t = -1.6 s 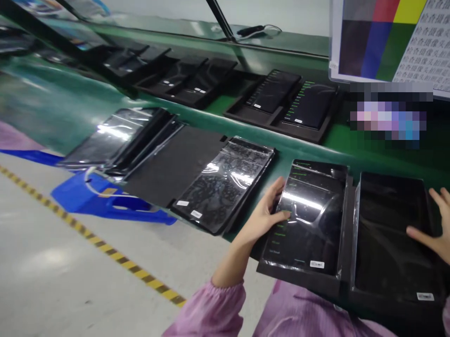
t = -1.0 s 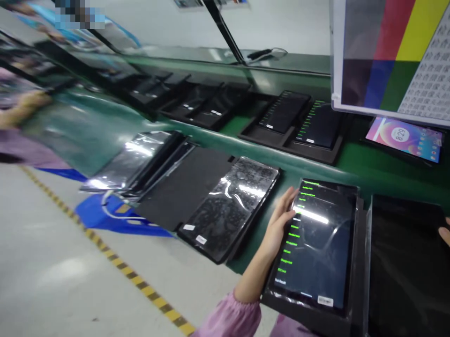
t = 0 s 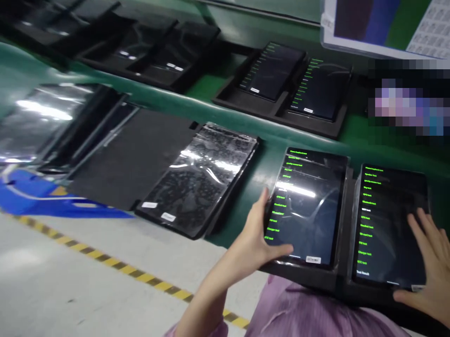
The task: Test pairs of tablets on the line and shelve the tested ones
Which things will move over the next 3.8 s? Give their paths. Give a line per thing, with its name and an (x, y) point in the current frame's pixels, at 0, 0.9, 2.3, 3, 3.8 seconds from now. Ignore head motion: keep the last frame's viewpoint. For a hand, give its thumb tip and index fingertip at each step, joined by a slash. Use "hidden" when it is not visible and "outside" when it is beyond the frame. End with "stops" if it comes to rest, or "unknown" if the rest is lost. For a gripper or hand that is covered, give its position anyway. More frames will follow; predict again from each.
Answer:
left hand: (290, 240)/(263, 186) (301, 252)/(318, 251) (280, 240)/(299, 235) (289, 244)/(284, 218) (271, 202)/(259, 181)
right hand: (395, 278)/(408, 220) (425, 272)/(448, 220) (423, 268)/(446, 218) (420, 272)/(442, 219) (426, 243)/(442, 216)

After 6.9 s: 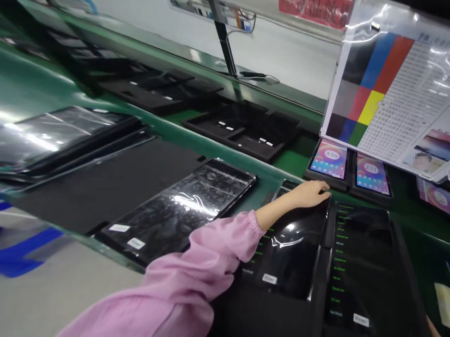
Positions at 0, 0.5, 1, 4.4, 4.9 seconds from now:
pale sponge block: hidden hidden hidden outside (427, 285)
left hand: (328, 192)/(330, 189) (293, 242)/(303, 197) (283, 226)/(293, 198) outside outside/(384, 332)

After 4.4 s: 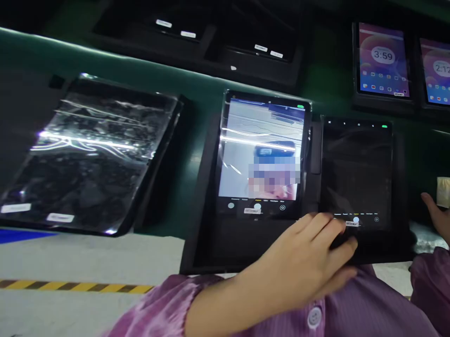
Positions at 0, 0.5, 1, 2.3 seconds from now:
pale sponge block: (444, 192) (428, 185) (407, 175) hidden
left hand: (351, 276)/(354, 251) (370, 245)/(379, 224) (358, 235)/(362, 221) (247, 173)/(211, 115)

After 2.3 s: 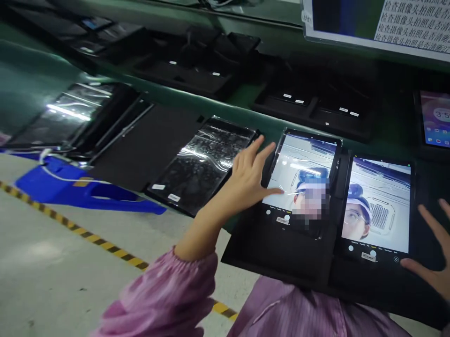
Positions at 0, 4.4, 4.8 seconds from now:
black tray with two tablets: (316, 101) hidden (335, 216)

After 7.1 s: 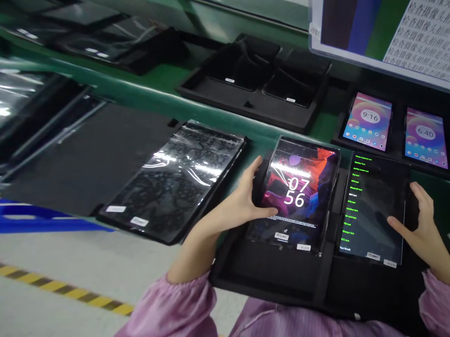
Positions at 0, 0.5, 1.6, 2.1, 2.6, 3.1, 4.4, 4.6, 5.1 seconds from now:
left hand: (280, 204)/(260, 156) (265, 170)/(260, 159) (279, 154)/(282, 144) (277, 170)/(269, 147) (267, 242)/(253, 182) (264, 208)/(249, 177) (300, 254)/(311, 244) (293, 252)/(310, 243) (295, 254)/(305, 249)
right hand: (389, 216)/(410, 184) (371, 209)/(348, 196) (380, 194)/(372, 181) (383, 231)/(394, 200) (382, 241)/(400, 205) (394, 238)/(422, 206) (397, 243)/(411, 211) (397, 243)/(412, 211) (401, 249)/(414, 210)

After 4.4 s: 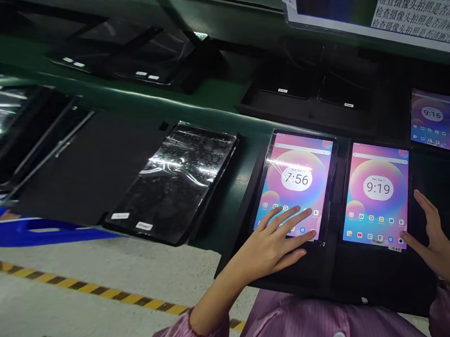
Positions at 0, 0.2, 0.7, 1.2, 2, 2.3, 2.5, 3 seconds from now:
left hand: (303, 245)/(314, 235) (297, 244)/(312, 234) (298, 246)/(308, 240) (292, 237)/(302, 234) (293, 236)/(299, 236) (293, 234)/(295, 232) (291, 231)/(288, 213) (279, 191)/(269, 159)
right hand: (400, 228)/(414, 195) (401, 228)/(415, 195) (405, 233)/(417, 194) (402, 231)/(415, 194) (401, 237)/(418, 194) (393, 243)/(415, 194) (385, 244)/(410, 194) (380, 245)/(409, 194)

